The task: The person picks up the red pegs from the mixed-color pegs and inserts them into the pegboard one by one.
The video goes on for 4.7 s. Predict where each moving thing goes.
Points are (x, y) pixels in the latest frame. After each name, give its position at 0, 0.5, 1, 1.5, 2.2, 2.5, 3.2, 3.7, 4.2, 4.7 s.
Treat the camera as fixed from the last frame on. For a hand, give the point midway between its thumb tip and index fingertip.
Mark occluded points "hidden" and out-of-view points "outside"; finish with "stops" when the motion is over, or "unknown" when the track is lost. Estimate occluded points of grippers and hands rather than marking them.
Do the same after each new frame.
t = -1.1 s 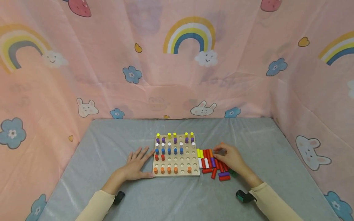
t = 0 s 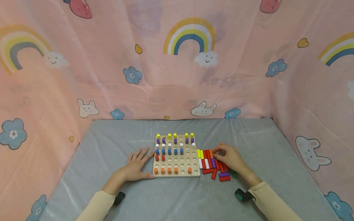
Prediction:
red peg: (215, 153) (214, 153) (214, 152) (213, 151) (211, 148) (208, 147) (203, 146) (200, 147) (196, 148) (191, 149)
right hand: (217, 153) (217, 152) (216, 152) (216, 151) (213, 148) (209, 147) (204, 148) (202, 148) (199, 148) (193, 149)

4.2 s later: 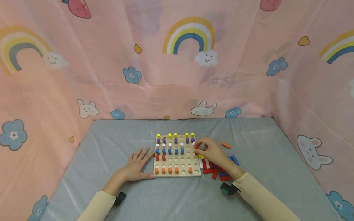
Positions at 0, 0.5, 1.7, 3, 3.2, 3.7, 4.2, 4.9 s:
red peg: (197, 147) (191, 149) (182, 152) (172, 153) (171, 154) (169, 156) stops
right hand: (199, 148) (194, 149) (184, 153) (175, 155) stops

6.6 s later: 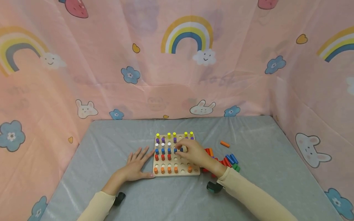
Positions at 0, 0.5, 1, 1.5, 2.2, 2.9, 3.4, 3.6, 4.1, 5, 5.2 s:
red peg: (205, 153) (205, 153) (205, 153) (205, 153) (205, 153) (205, 152) (206, 149) (206, 149) (207, 147) stops
right hand: (180, 151) (188, 149) (195, 146) (200, 146) (206, 146) (207, 148) (207, 150) (207, 150) (207, 148) stops

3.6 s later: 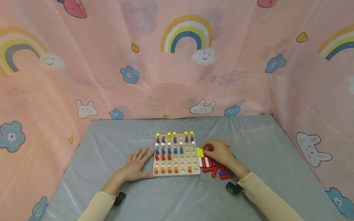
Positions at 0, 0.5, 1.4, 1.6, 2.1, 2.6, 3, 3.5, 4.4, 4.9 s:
red peg: (206, 149) (207, 146) (206, 145) (205, 144) (204, 142) (203, 142) (200, 143) (196, 146) (191, 148) (188, 148)
right hand: (207, 150) (207, 148) (207, 146) (207, 145) (207, 144) (204, 144) (201, 145) (197, 146) (192, 149) (189, 149)

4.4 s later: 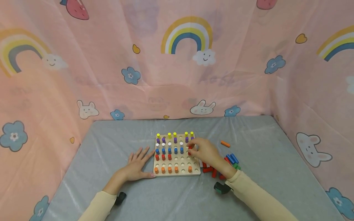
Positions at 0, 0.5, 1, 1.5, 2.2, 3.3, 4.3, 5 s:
red peg: (191, 148) (188, 148) (185, 149) (182, 150) (178, 152) (177, 154) (176, 155) (176, 157)
right hand: (192, 149) (190, 149) (187, 150) (183, 152) (180, 154) (178, 155) (178, 156) (182, 152)

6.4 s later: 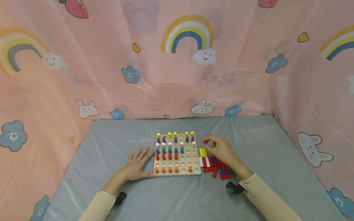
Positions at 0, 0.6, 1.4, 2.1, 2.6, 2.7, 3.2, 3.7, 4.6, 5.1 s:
red peg: (213, 152) (213, 152) (213, 149) (212, 148) (211, 147) (211, 147) (210, 145) (208, 146) (206, 145) (204, 145)
right hand: (207, 144) (215, 142) (215, 147) (213, 150) (212, 148) (212, 148) (211, 145) (210, 147) (208, 146) (206, 146)

